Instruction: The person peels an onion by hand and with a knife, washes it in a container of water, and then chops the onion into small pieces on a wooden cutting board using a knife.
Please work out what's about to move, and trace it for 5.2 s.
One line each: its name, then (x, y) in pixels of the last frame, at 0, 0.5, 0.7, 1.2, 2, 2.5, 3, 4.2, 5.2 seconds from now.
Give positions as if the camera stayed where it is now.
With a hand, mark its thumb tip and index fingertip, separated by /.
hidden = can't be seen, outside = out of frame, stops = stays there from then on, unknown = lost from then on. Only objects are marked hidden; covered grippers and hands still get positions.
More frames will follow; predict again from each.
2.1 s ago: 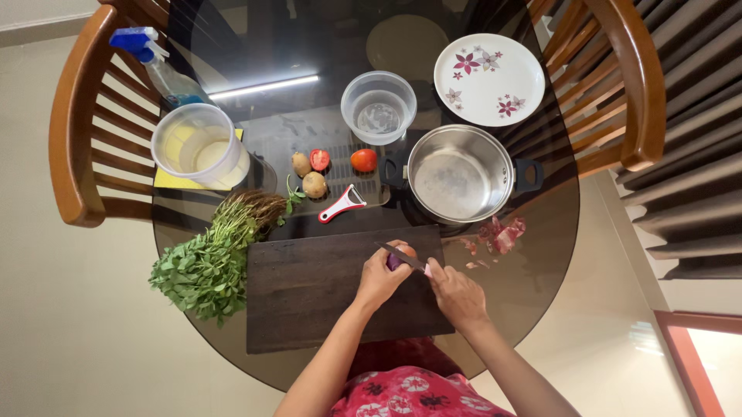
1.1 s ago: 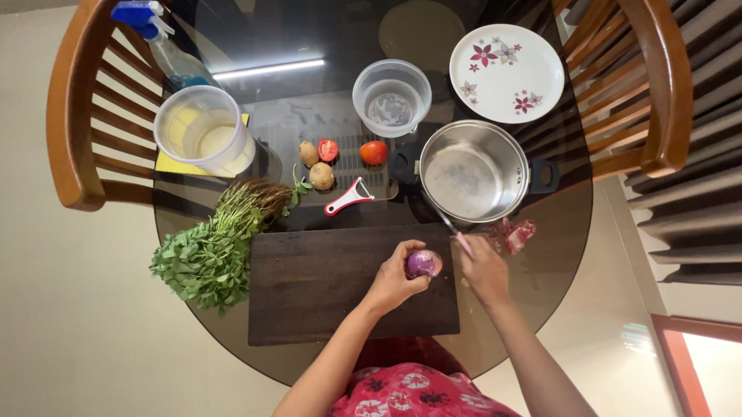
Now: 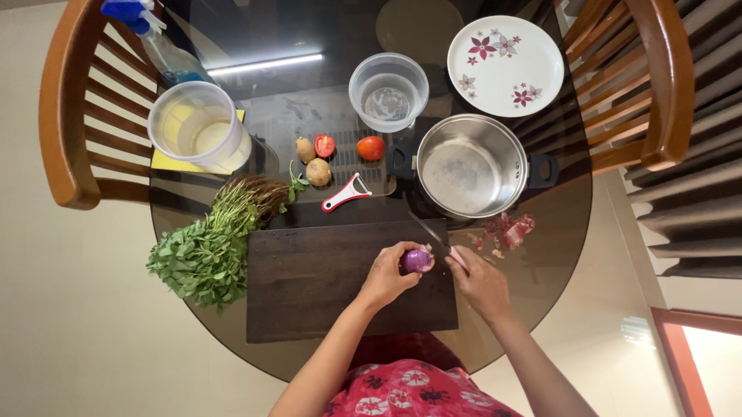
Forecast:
knife with pink handle: (439, 241) (453, 216) (465, 223) (429, 240) (425, 259) (443, 245) (463, 232) (431, 240) (454, 253)
right hand: (448, 260)/(454, 248) (450, 241)/(454, 236) (472, 247)/(474, 232) (439, 260)/(441, 252) (437, 279)/(441, 265) (449, 266)/(457, 247) (471, 255)/(474, 238) (436, 258)/(439, 247) (458, 275)/(463, 263)

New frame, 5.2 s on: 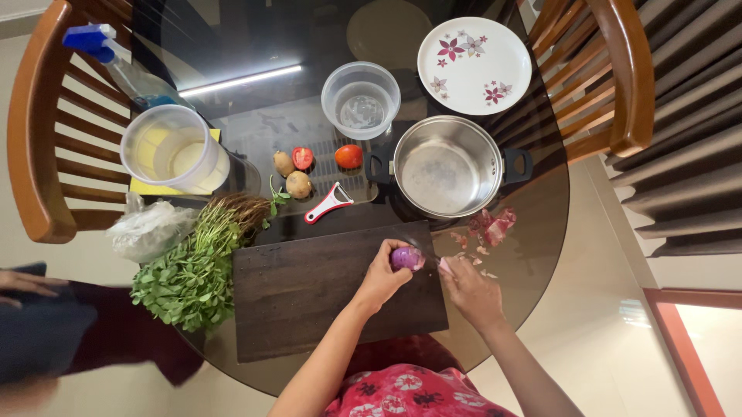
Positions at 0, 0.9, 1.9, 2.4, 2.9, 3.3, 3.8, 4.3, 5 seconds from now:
knife with pink handle: (436, 253) (432, 240) (429, 243) (442, 247) (446, 236) (408, 263) (435, 243) (435, 233) (419, 243)
right hand: (442, 274)/(446, 261) (427, 265)/(432, 251) (427, 268)/(433, 260) (435, 264)/(439, 254) (456, 256)/(456, 242) (423, 282)/(427, 267) (443, 261)/(447, 244) (437, 247)/(441, 239) (429, 267)/(431, 259)

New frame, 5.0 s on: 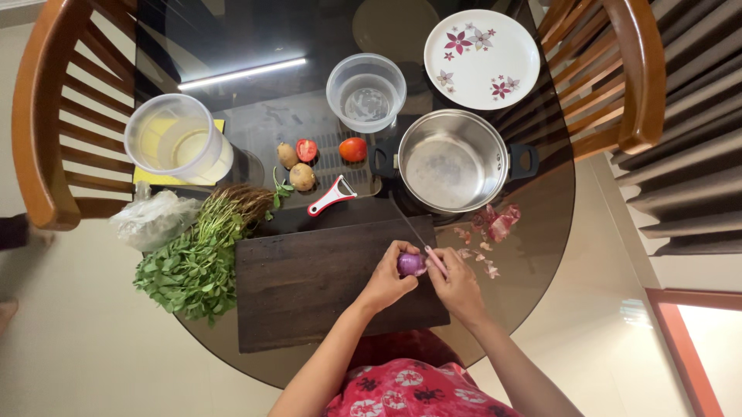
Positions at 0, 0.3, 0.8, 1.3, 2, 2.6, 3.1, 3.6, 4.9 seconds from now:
knife with pink handle: (420, 239) (445, 231) (424, 258) (423, 261) (432, 250) (431, 227) (444, 250) (421, 258) (437, 230)
right hand: (429, 262)/(432, 255) (453, 258)/(455, 243) (437, 277)/(441, 263) (431, 275)/(434, 264) (439, 264)/(444, 253) (429, 251)/(433, 243) (448, 266)/(451, 251) (434, 278)/(437, 262) (434, 255)/(434, 247)

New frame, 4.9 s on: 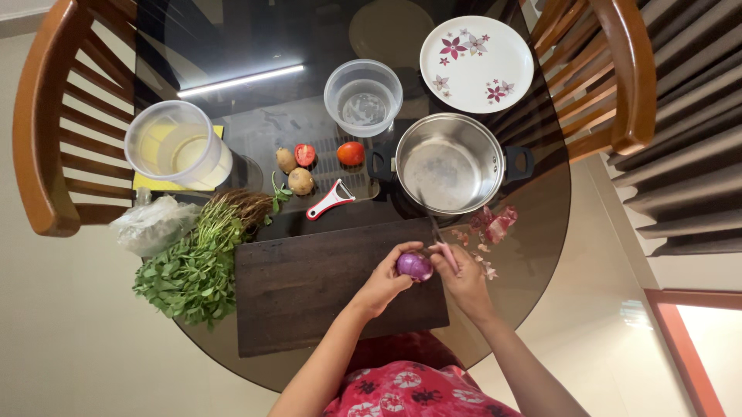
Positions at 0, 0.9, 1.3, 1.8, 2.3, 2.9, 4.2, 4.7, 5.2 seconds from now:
red onion: (414, 266) (429, 266) (415, 255) (407, 260) stops
knife with pink handle: (437, 233) (448, 228) (439, 245) (427, 266) (412, 266) (449, 246) (413, 262) (426, 234) (433, 228)
left hand: (412, 281)/(420, 246) (427, 284)/(433, 256) (416, 271)/(413, 245) (413, 273)/(412, 250) (413, 273)/(410, 250) (407, 274)/(404, 251) (413, 269)/(404, 249) (410, 277)/(403, 252) (406, 279)/(405, 248)
right hand: (434, 257)/(434, 250) (448, 250)/(452, 246) (448, 266)/(450, 255) (437, 278)/(442, 270) (427, 285)/(434, 272) (456, 264)/(461, 254) (436, 280)/(435, 263) (440, 259)/(443, 246) (435, 245)/(437, 235)

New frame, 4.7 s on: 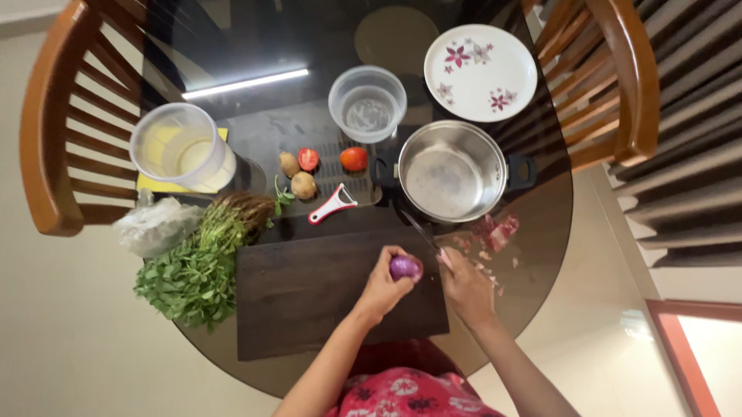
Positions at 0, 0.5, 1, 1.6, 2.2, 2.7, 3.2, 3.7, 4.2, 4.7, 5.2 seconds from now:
red onion: (406, 269) (408, 265) (406, 261) (401, 265) (401, 264) (397, 266) (401, 267) (440, 271) (430, 262) (427, 263) (421, 264)
knife with pink handle: (429, 239) (436, 233) (462, 258) (419, 266) (413, 275) (412, 271) (421, 270) (462, 259) (450, 271) (450, 275) (443, 269)
left hand: (412, 281)/(405, 256) (409, 284)/(407, 252) (405, 269)/(402, 243) (414, 276)/(406, 255) (417, 284)/(409, 255) (416, 279)/(408, 260) (415, 283)/(410, 260) (453, 293)/(448, 243) (448, 280)/(444, 255) (446, 280)/(442, 256) (442, 273)/(434, 261)
right hand: (442, 265)/(446, 251) (438, 250)/(440, 241) (464, 270)/(465, 257) (441, 287)/(442, 268) (435, 294)/(437, 274) (439, 289)/(438, 268) (434, 289)/(438, 276) (470, 281)/(476, 272) (465, 295)/(469, 279) (470, 294)/(474, 281) (464, 286)/(470, 273)

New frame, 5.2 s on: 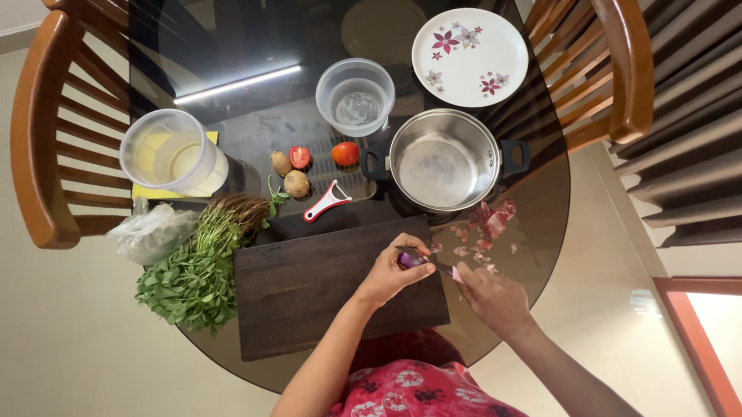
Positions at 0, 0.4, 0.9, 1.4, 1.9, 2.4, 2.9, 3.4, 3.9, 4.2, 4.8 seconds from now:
red onion: (412, 259) (427, 267) (441, 271) (424, 265) (425, 270) (430, 266) (446, 265) (424, 264) (431, 273) stops
knife with pink handle: (435, 263) (448, 265) (485, 254) (435, 268) (439, 269) (478, 255) (464, 234) (417, 268) (465, 247) (425, 251) (428, 235)
left hand: (432, 268)/(425, 256) (443, 287)/(443, 256) (449, 297)/(455, 245) (441, 285)/(432, 256) (442, 288)/(435, 263) (446, 282)/(439, 251) (428, 251)/(444, 257) (410, 242)/(433, 249) (417, 249)/(436, 256) (412, 244)/(433, 250) (415, 253)/(430, 256)
right hand: (457, 279)/(461, 266) (464, 284)/(468, 271) (487, 268)/(490, 257) (460, 291)/(457, 272) (466, 292)/(463, 273) (480, 273)/(484, 260) (464, 261)/(460, 251) (442, 291)/(442, 270) (476, 270)/(468, 247) (434, 273)/(437, 254) (438, 256)/(437, 245)

